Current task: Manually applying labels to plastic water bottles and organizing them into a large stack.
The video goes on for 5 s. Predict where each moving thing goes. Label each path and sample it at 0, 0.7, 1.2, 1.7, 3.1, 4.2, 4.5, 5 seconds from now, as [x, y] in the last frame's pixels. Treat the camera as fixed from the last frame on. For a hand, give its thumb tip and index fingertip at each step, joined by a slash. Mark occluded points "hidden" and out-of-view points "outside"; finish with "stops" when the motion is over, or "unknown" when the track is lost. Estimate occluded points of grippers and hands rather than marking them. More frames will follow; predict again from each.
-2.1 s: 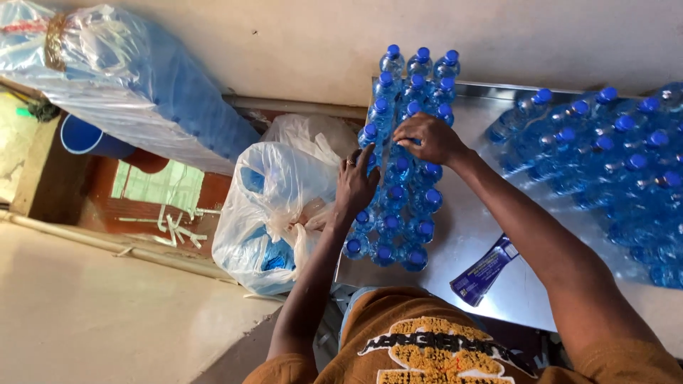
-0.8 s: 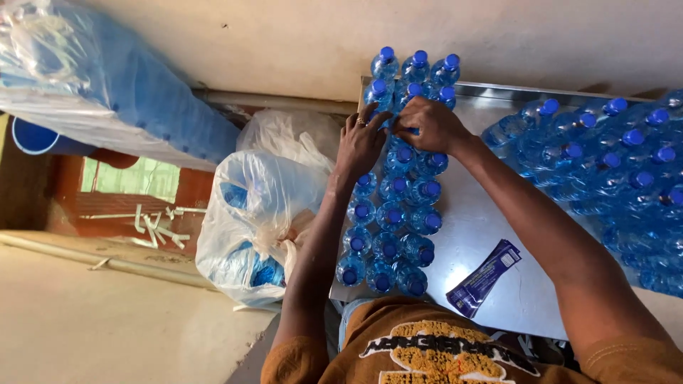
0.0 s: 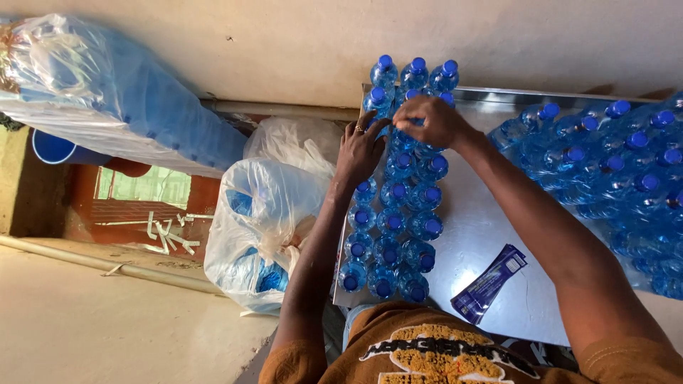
stack of purple labels: [489, 284] [489, 284] [489, 284] [500, 274] [470, 264] [506, 301] [510, 295] [510, 295]
purple label with white back: hidden hidden hidden hidden hidden [569, 299] [612, 326] [628, 352]
left hand: [385, 139]/[390, 121] [394, 80]/[388, 52] [401, 75]/[391, 47] [386, 225]/[367, 192] [493, 280]/[479, 261] [554, 289]/[544, 262] [639, 310]/[639, 294] outside/[678, 335]
right hand: [395, 125]/[395, 125] [401, 101]/[399, 100] [424, 67]/[417, 66] [471, 292]/[505, 276] [540, 348]/[545, 341] [595, 292]/[592, 292] [668, 324]/[665, 318] [675, 339]/[663, 329]

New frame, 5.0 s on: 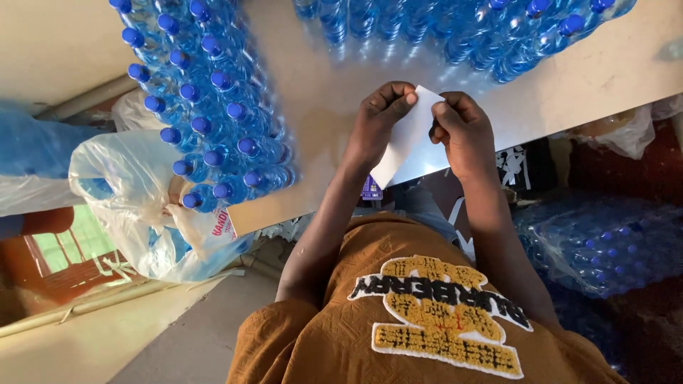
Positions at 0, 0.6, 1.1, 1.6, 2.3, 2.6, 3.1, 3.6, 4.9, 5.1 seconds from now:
purple label with white back: [407, 137] [438, 127] [559, 146] [500, 153] [441, 90] [461, 98] [375, 102] [341, 111] [336, 113] [327, 120]
blue-capped water bottle: hidden hidden hidden hidden hidden hidden [333, 71] [333, 80] [327, 89] [319, 96]
left hand: [419, 97]/[420, 95] [454, 114]/[443, 103] [438, 183]/[432, 177] [508, 155]/[510, 150] [450, 142]/[450, 109] [379, 46]/[323, 22] [351, 74]/[333, 85] [331, 109]/[326, 106] [321, 108]/[317, 114] [316, 126]/[320, 128]
right hand: [441, 105]/[435, 103] [454, 116]/[450, 128] [616, 142]/[614, 147] [533, 149]/[512, 148] [468, 133]/[456, 138] [473, 117]/[477, 113] [399, 88]/[406, 90] [361, 94]/[364, 97] [341, 90]/[344, 99] [332, 88]/[329, 96]

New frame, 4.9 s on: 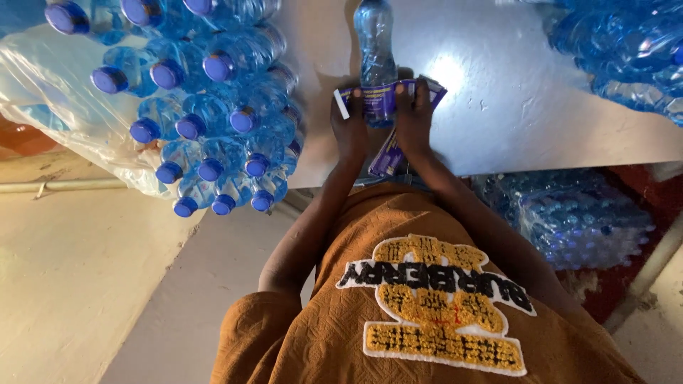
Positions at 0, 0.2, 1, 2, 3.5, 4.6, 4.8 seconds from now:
purple label with white back: [379, 101] [364, 98] [349, 111] [441, 237] hidden hidden hidden
blue-capped water bottle: [376, 59] [361, 58] [373, 54] [533, 201] hidden hidden hidden
purple label with white back: hidden hidden hidden hidden hidden [457, 152] [486, 159]
left hand: [360, 85]/[351, 80] [346, 94]/[349, 92] [349, 112]/[330, 94] [431, 242]/[420, 225] [358, 105]/[361, 104] [468, 138]/[455, 119] [499, 184]/[499, 148]
right hand: [398, 83]/[396, 86] [386, 73]/[377, 73] [375, 52]/[357, 43] [653, 137]/[524, 165] outside [492, 154]/[493, 130] [484, 154]/[482, 149]

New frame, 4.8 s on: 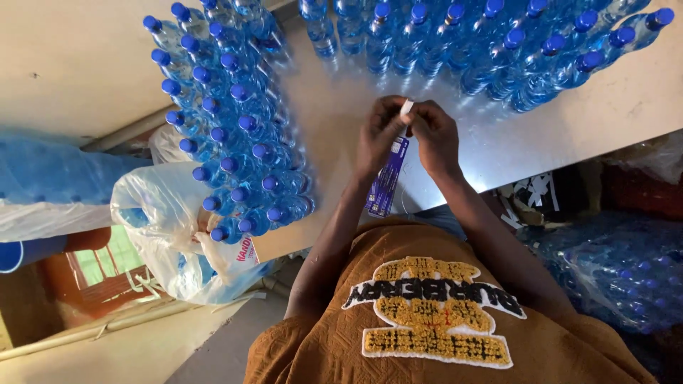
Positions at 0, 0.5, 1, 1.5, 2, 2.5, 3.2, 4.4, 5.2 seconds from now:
purple label with white back: [406, 112] [615, 111] [527, 146] [463, 97] [452, 109] [448, 138] [348, 131] [355, 130] [350, 134]
blue-capped water bottle: hidden hidden hidden hidden hidden [378, 45] [344, 99] [348, 104] [346, 112]
left hand: [414, 115]/[408, 100] [440, 159]/[437, 160] [537, 145]/[541, 136] [423, 80]/[423, 82] [473, 155]/[468, 105] [395, 60]/[378, 43] [357, 134]/[352, 134] [343, 126]/[349, 137] [340, 132]/[353, 142]
right hand: [405, 112]/[405, 113] [663, 118]/[657, 135] [550, 149]/[541, 147] [532, 152]/[536, 156] [478, 136]/[485, 135] [468, 138]/[465, 134] [374, 110]/[378, 111] [378, 108]/[382, 111] [363, 111]/[366, 115]

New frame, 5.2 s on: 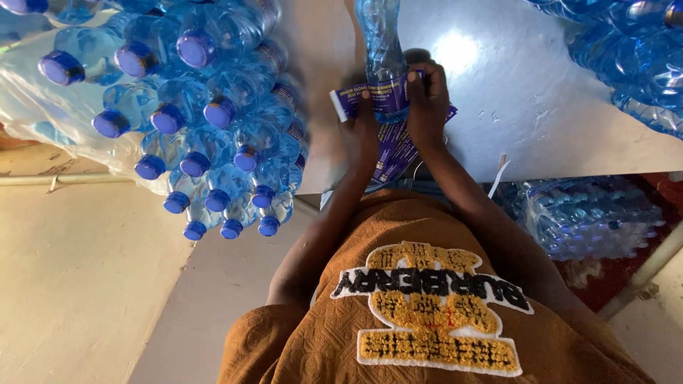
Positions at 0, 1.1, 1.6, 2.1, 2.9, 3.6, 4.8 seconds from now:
purple label with white back: [379, 98] [352, 113] [401, 188] [423, 226] hidden hidden hidden
blue-capped water bottle: [382, 53] [381, 57] [464, 141] [509, 202] outside hidden hidden
left hand: [366, 95]/[378, 100] [355, 123]/[362, 99] [422, 196]/[389, 151] [434, 258]/[420, 196] [357, 113]/[360, 115] [370, 107]/[367, 97] [554, 227]/[552, 206]
right hand: [412, 74]/[412, 69] [382, 66]/[351, 56] [559, 116]/[452, 92] [610, 160]/[520, 164] outside [369, 86]/[384, 75] [569, 230]/[562, 229]

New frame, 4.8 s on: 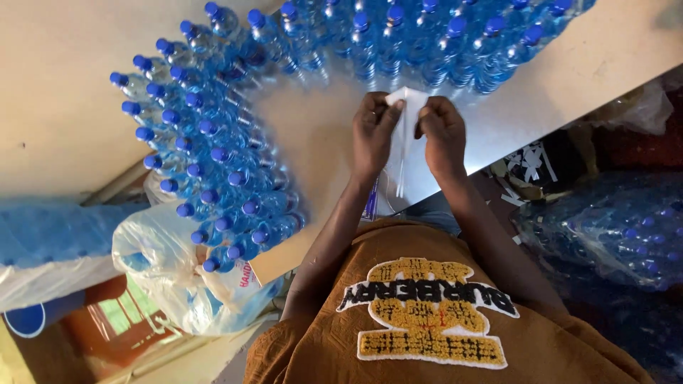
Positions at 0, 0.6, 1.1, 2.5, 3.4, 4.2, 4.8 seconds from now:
purple label with white back: [406, 133] [552, 136] [457, 96] [367, 128] [329, 137] [328, 142] [311, 153]
blue-capped water bottle: hidden hidden hidden [320, 100] [321, 110] [321, 122] [306, 133]
left hand: [396, 104]/[392, 100] [490, 145]/[488, 137] [424, 81]/[431, 85] [330, 99]/[329, 111] [327, 134]/[328, 140] [336, 142]/[318, 144] [314, 162]/[320, 160]
right hand: [423, 111]/[419, 113] [582, 143]/[575, 133] [525, 130]/[520, 128] [393, 114]/[396, 114] [349, 116]/[352, 114] [337, 122]/[344, 124] [308, 140]/[302, 124]

